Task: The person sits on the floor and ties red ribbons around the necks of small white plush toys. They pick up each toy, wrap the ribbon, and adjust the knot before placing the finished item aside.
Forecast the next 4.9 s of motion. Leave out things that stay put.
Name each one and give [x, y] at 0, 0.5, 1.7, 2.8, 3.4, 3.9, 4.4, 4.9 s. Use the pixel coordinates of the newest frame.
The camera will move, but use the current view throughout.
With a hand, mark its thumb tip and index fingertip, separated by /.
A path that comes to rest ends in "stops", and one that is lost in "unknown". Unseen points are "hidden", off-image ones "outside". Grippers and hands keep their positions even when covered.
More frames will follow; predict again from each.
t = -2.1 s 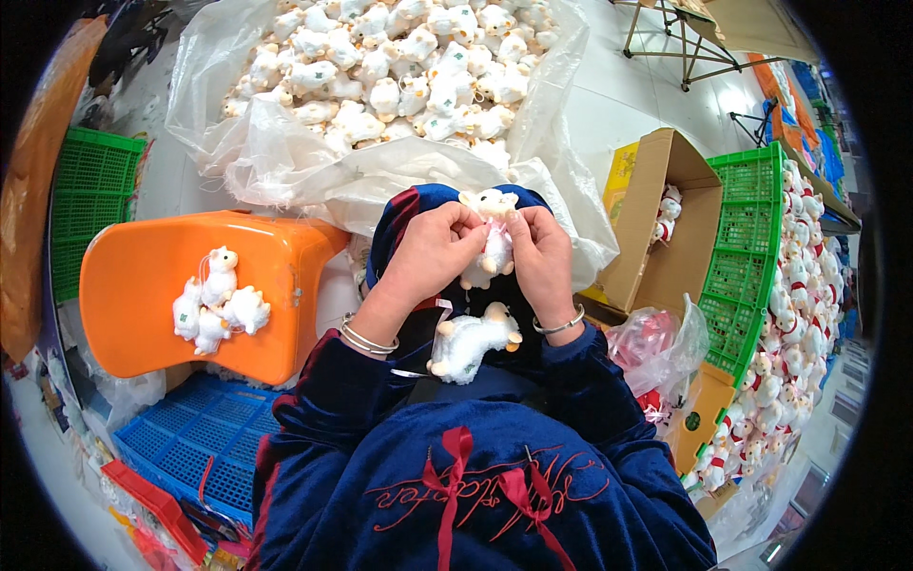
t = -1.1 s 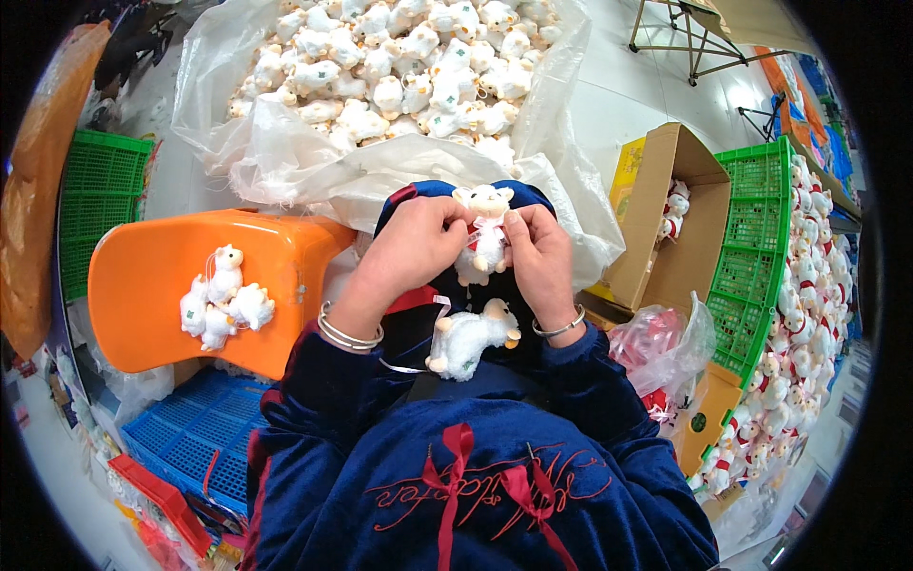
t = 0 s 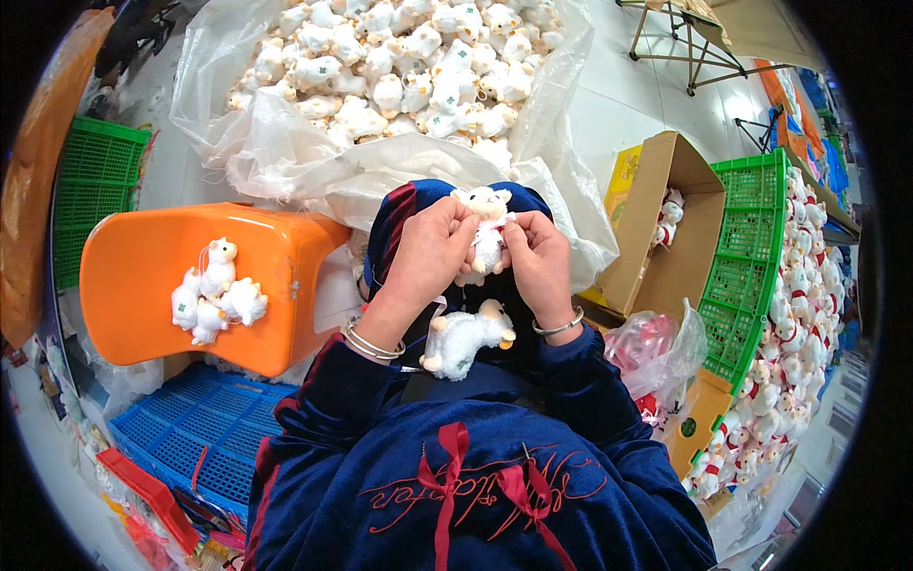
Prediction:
white plush toy with red ribbon: [485, 230] [482, 230] [482, 232] [481, 240] [686, 214] hidden hidden hidden
white plush toy: [465, 340] [465, 340] [465, 340] [465, 340] [465, 340] [462, 325] [461, 303] [488, 257]
red ribbon with pink ties: [402, 297] [402, 297] [402, 297] [402, 297] [402, 297] [402, 292] [377, 270] [440, 215]
left hand: [478, 218]/[473, 226] [467, 228]/[460, 235] [475, 220]/[472, 232] [462, 250]/[458, 234] [373, 215]/[386, 212] [401, 312]/[393, 293] [375, 244]/[392, 233] [426, 227]/[427, 222]
right hand: [505, 223]/[499, 228] [502, 222]/[498, 227] [507, 222]/[503, 236] [473, 292]/[497, 239] [637, 268]/[654, 248] [498, 330]/[493, 293] [487, 310]/[489, 270] [499, 281]/[512, 242]

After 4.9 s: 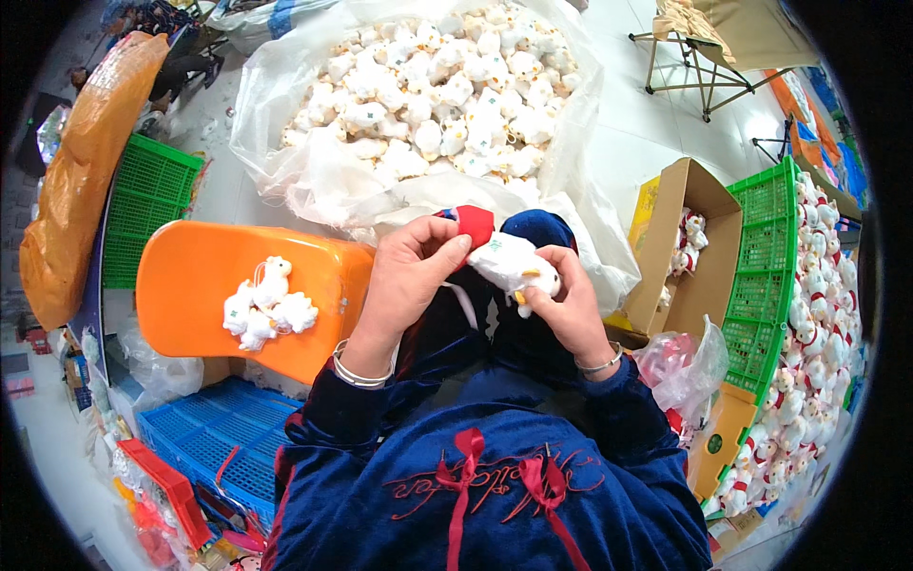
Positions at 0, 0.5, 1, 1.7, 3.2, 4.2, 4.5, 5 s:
white plush toy: [514, 268] [497, 276] [479, 256] [476, 263] [492, 269] [502, 260] [500, 276] [504, 287]
red ribbon with pink ties: [472, 227] [488, 210] [464, 225] [472, 237] [495, 251] [526, 242] [523, 248] [481, 282]
left hand: [462, 240]/[462, 237] [483, 221]/[486, 198] [473, 235]/[474, 221] [483, 244]/[490, 250] [479, 263]/[480, 260] [503, 274]/[501, 258] [497, 279]/[499, 268] [509, 297]/[507, 285]
right hand: [524, 292]/[536, 259] [478, 302]/[498, 273] [486, 282]/[485, 227] [491, 288]/[480, 240] [511, 293]/[509, 262] [554, 258]/[539, 270] [530, 271]/[525, 251] [525, 273]/[524, 244]

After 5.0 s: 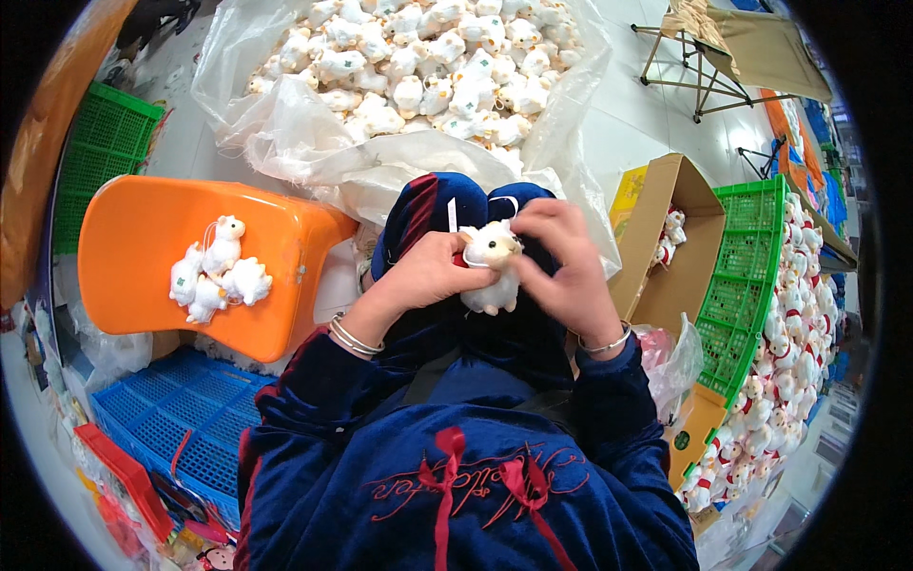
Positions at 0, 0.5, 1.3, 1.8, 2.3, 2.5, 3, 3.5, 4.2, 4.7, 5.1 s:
white plush toy: [489, 267] [492, 271] [488, 258] [492, 237] [485, 240] [484, 239] [484, 239] [484, 239] [483, 237] [486, 240] [491, 241]
red ribbon with pink ties: [462, 258] [463, 261] [518, 237] [518, 222] [507, 229] [504, 229] [488, 226] [490, 221] [482, 220] [496, 219] [486, 206]
left hand: [493, 279]/[489, 263] [487, 278]/[489, 259] [473, 263]/[490, 240] [488, 237]/[480, 231] [475, 239]/[455, 239] [473, 238]/[464, 239] [478, 230]/[473, 225] [483, 218]/[474, 230] [463, 226]/[456, 218] [488, 218]/[492, 213] [499, 228]/[500, 225]
right hand: [517, 254]/[519, 221] [534, 153]/[536, 157] [515, 216]/[492, 222] [516, 225]/[514, 225] [505, 230]/[511, 230] [503, 234]/[511, 233] [497, 234]/[499, 227] [493, 240]/[496, 234] [494, 237]/[498, 233] [497, 241]/[497, 235] [491, 218]/[491, 211]

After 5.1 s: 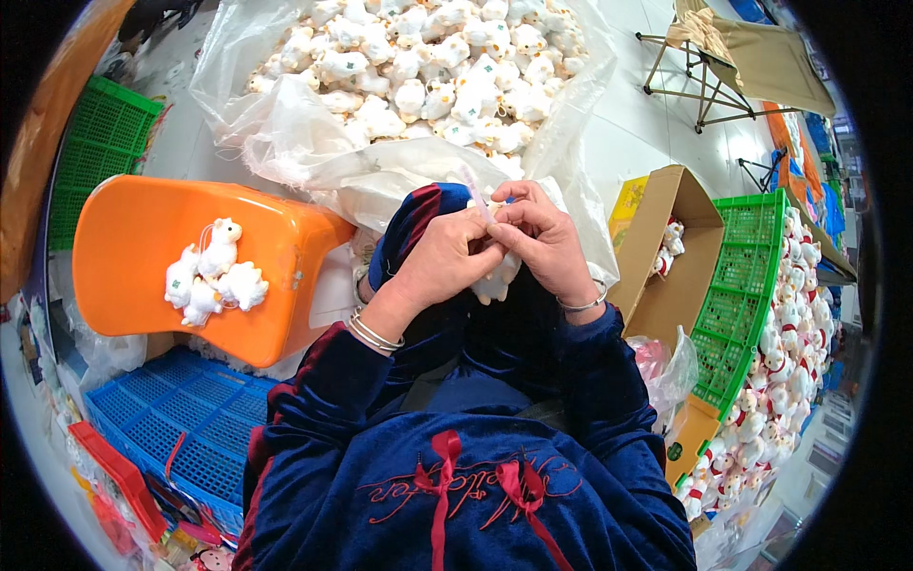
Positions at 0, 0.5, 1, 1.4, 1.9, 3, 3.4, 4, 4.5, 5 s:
red ribbon with pink ties: [488, 218] [499, 222] [498, 234] [498, 233] [491, 227] [480, 238] [486, 245] [490, 246] [489, 254] [491, 245]
left hand: [500, 241]/[501, 238] [501, 231]/[493, 235] [494, 222]/[495, 229] [490, 224]/[490, 235] [495, 234]/[498, 226] [474, 246]/[481, 234] [469, 245]/[478, 238] [467, 223]/[487, 255] [489, 251]/[490, 255] [486, 245]/[480, 250]
right hand: [493, 231]/[493, 224] [520, 215]/[506, 230] [505, 252]/[501, 249] [492, 236]/[503, 235] [496, 231]/[504, 226] [534, 210]/[530, 237] [497, 242]/[512, 236] [492, 248]/[499, 245] [487, 250]/[496, 243] [496, 248]/[499, 244]

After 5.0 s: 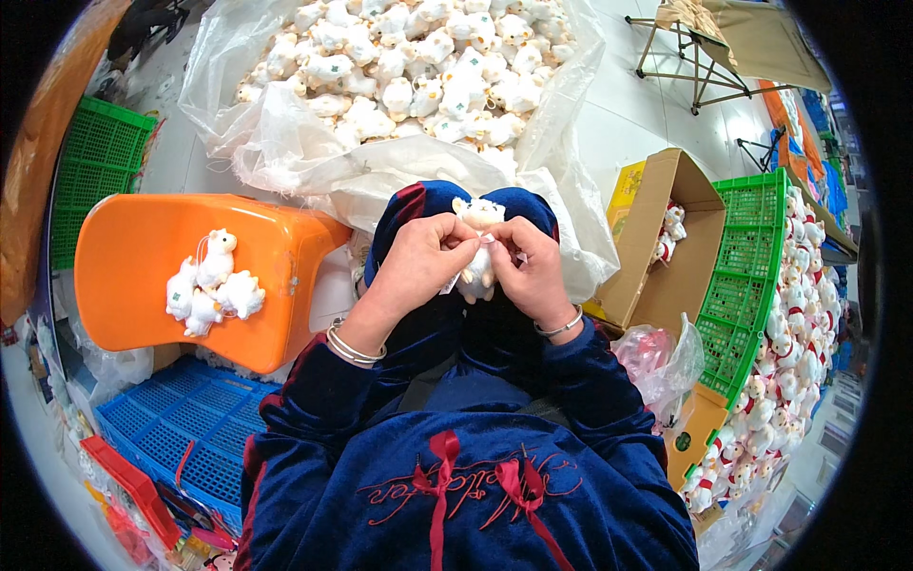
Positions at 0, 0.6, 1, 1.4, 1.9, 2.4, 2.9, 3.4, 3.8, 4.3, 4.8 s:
red ribbon with pink ties: [482, 241] [494, 236] [500, 239] [503, 244] [504, 245] [503, 245] [500, 244] [505, 249] [503, 246] stops
left hand: [476, 241]/[471, 246] [492, 237]/[496, 226] [491, 236]/[495, 229] [494, 235]/[492, 235] [493, 237]/[492, 238] [488, 238]/[486, 242] [491, 239]/[490, 242] stops
right hand: [487, 244]/[490, 239] [501, 229]/[496, 234] [506, 226]/[500, 235] [511, 240]/[510, 247] [509, 240]/[520, 245] [512, 237]/[515, 257] [500, 256]/[511, 269] [518, 326]/[525, 308] [515, 243]/[514, 243] [504, 247]/[498, 236] [505, 233]/[504, 230]

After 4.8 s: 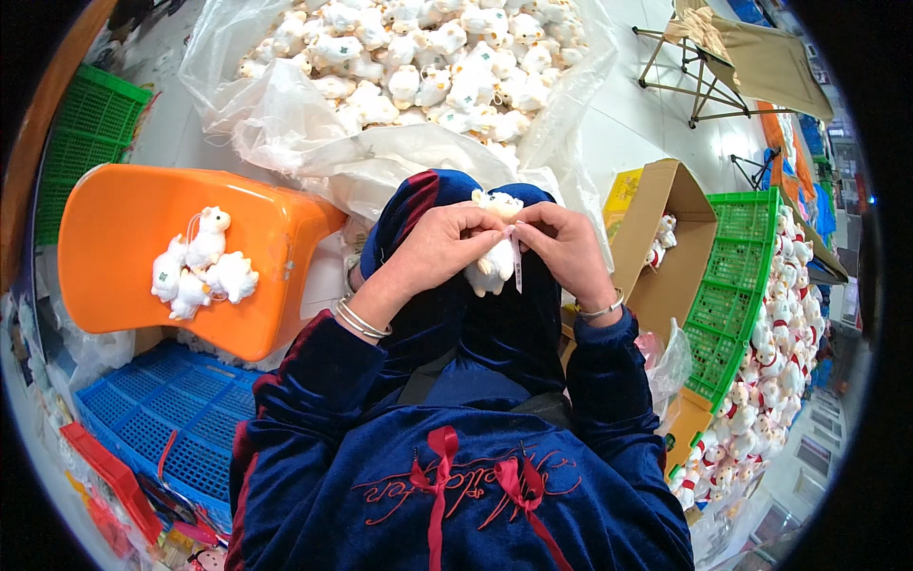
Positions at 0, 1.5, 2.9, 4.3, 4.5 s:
right hand: [515, 229]/[513, 226] [506, 235]/[510, 230] [505, 245]/[514, 241] stops

